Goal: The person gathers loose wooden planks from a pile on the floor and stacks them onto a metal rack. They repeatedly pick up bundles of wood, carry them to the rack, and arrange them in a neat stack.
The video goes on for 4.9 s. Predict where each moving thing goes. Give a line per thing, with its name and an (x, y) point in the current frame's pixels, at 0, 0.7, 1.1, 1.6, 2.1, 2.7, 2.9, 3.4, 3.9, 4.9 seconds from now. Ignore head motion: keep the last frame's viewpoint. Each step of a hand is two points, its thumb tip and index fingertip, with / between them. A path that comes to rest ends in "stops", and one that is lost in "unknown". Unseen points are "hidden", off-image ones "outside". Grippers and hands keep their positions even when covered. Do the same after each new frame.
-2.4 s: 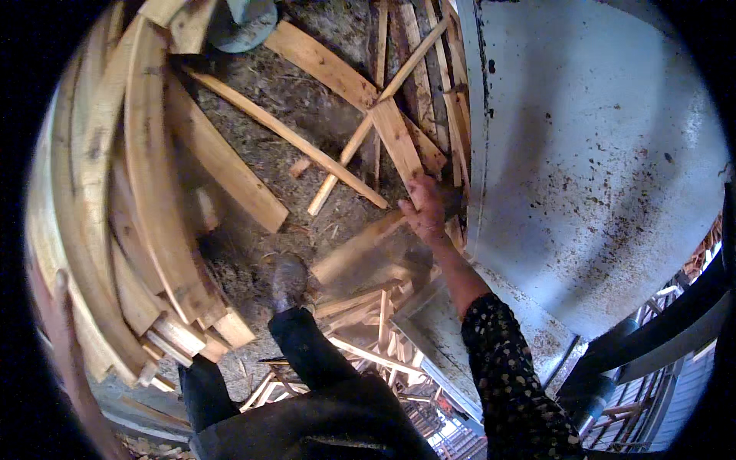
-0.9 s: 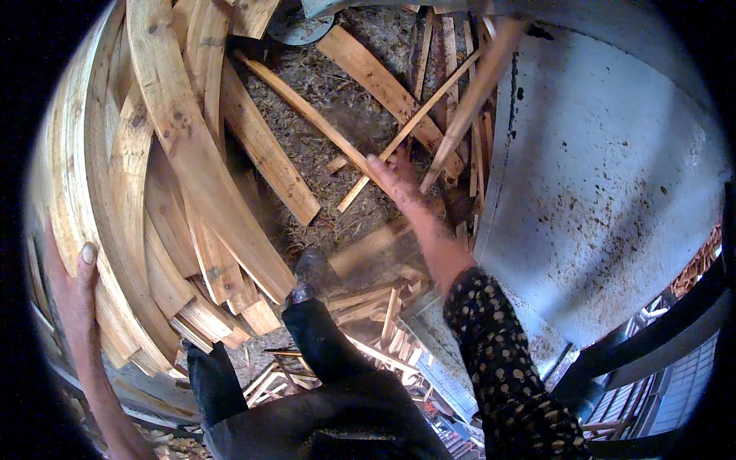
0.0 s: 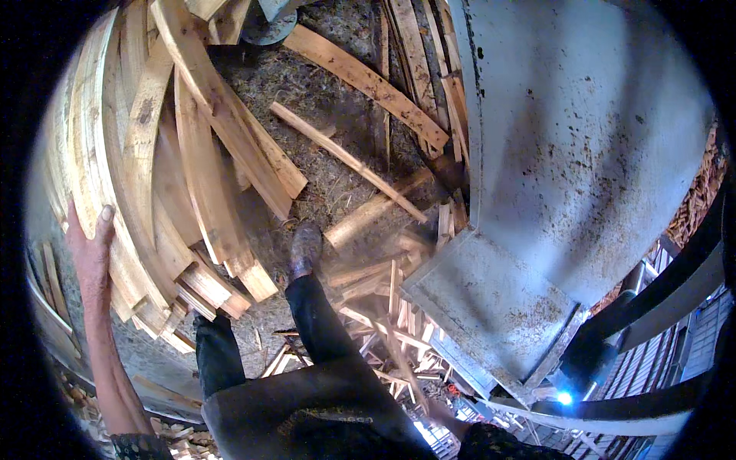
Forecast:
pale wooden plank: (348, 161) (312, 129) (348, 59) (265, 175) (76, 274) (121, 306) (121, 306) (121, 306) (121, 306) hidden
wide brown wooden plank: (370, 84) (370, 84) (370, 84) (282, 172) (87, 269) (128, 263) stops
narrow wooden strip: hidden hidden (523, 234) (523, 234) (523, 234) (353, 166) (350, 169) (351, 163) (360, 330) hidden
smooth flat wooden plank: hidden hidden hidden hidden (435, 81) (435, 81) (435, 81) (435, 81) (435, 81) (241, 158)
right hand: (417, 377)/(417, 363) (364, 179)/(375, 159) (368, 121)/(388, 97) (272, 242)/(282, 214) (173, 437)/(141, 382) (339, 165)/(363, 166) (344, 160)/(375, 154) (337, 160)/(365, 154) (389, 376)/(399, 355) (302, 272)/(297, 250)

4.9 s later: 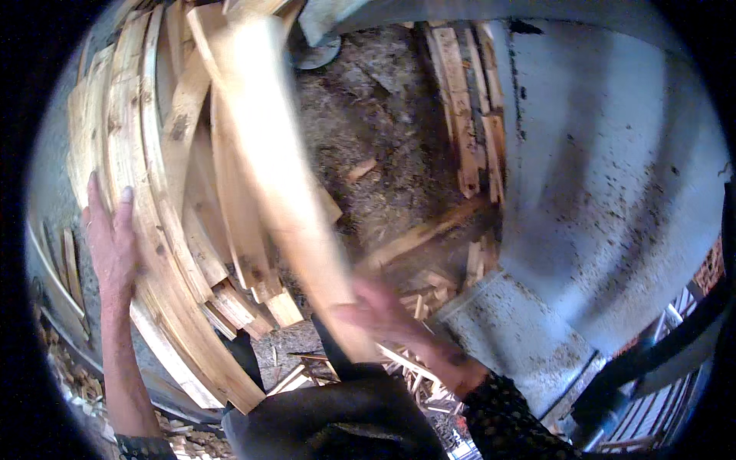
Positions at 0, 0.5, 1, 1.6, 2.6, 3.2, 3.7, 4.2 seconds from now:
smooth flat wooden plank: (285, 190) (173, 213) stops
pair of narrow wooden planks: (458, 103) (458, 103) (416, 120) (399, 156) (194, 203) (249, 168) stops
thin pale wooden stick: hidden (478, 109) (478, 109) (478, 109) (478, 109) (473, 114) (429, 118) (355, 184)
wide plank with a knot: hidden hidden hidden hidden (546, 172) (546, 172) (370, 127) (323, 206)
right hand: (334, 306)/(331, 283) (414, 169)/(436, 147) (413, 156)/(432, 144) (388, 194)/(406, 180) (192, 249)/(188, 190) (455, 193)/(462, 189) (417, 195)/(431, 176) (371, 315)/(378, 280)

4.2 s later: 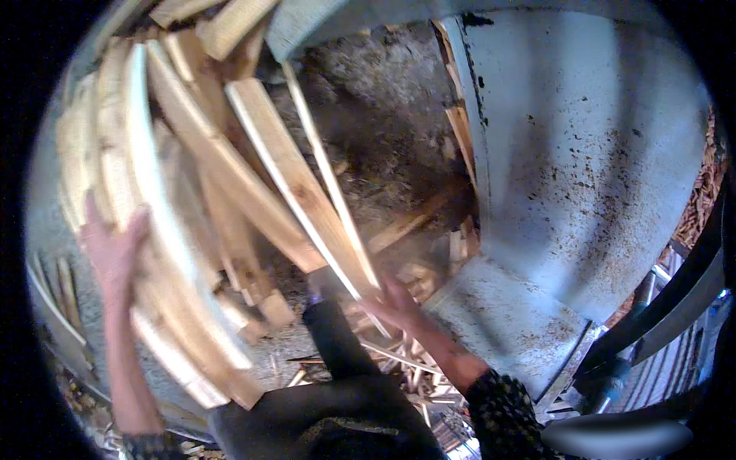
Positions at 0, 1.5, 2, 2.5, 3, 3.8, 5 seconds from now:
bundle of wooden planks: hidden (156, 214) (157, 211) (162, 211) (144, 198) (93, 232) hidden
long knotty wooden plank: (242, 141) (242, 141) (242, 141) (230, 123) hidden hidden hidden
pair of narrow wooden planks: (230, 170) (217, 146) (210, 166) hidden hidden hidden hidden
left hand: (139, 213)/(94, 192) (178, 268)/(110, 234) (143, 281)/(96, 235) (132, 234)/(90, 207) (146, 257)/(102, 226) (97, 311)/(91, 264) unknown
right hand: (361, 305)/(364, 272) (264, 247)/(284, 205) (216, 221)/(227, 215) (250, 176)/(263, 143) (206, 186)/(228, 166) (104, 332)/(140, 258) unknown

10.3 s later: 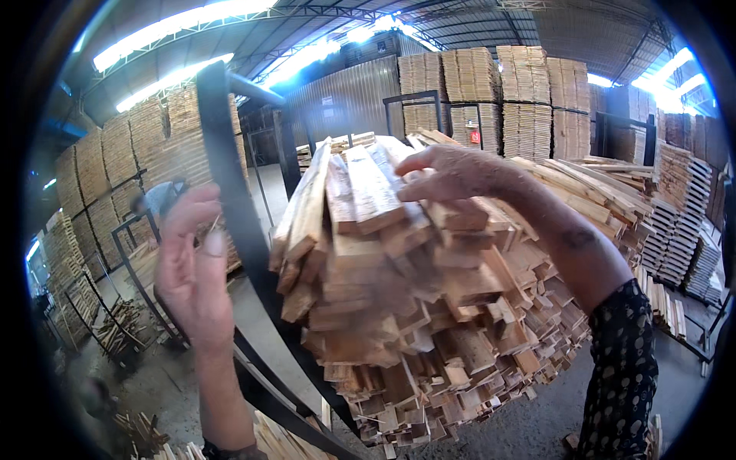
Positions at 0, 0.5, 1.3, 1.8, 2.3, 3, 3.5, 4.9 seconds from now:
long thin wooden slat: hidden hidden (286, 201) (340, 127) (314, 127) (332, 146) (328, 194) (286, 112)
left hand: (216, 237)/(219, 209) (297, 278)/(291, 262) (298, 284)/(293, 270) (261, 278)/(259, 264) (220, 238)/(218, 223) (183, 274)/(190, 270) (280, 165)/(298, 166) (286, 108)/(291, 99)
right hand: (410, 200)/(404, 171) (316, 206)/(326, 177) (283, 220)/(293, 201) (305, 104)/(317, 107) (301, 112)/(315, 85) (308, 160)/(308, 161) (292, 162)/(306, 163) (318, 210)/(329, 202)

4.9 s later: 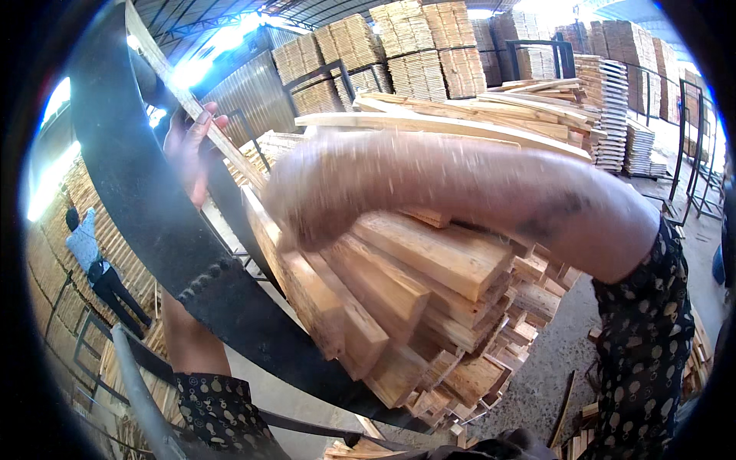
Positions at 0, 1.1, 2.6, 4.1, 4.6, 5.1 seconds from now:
long thin wooden slat: (207, 124) (209, 141) (207, 124) (199, 141) (206, 145) (213, 149)
thick wooden plank: (301, 276) (283, 267) (277, 261) (361, 234) (283, 269) (337, 283)
left hand: (208, 117)/(207, 107) (201, 115)/(196, 109) (218, 130)/(202, 114) (235, 172)/(207, 153) (256, 162)/(238, 152) (250, 192)/(236, 181)
right hand: (323, 237)/(325, 221) (347, 331)/(343, 283) (329, 351)/(298, 317) (444, 239)/(419, 242) (407, 338)/(383, 302) (390, 331)/(351, 260)

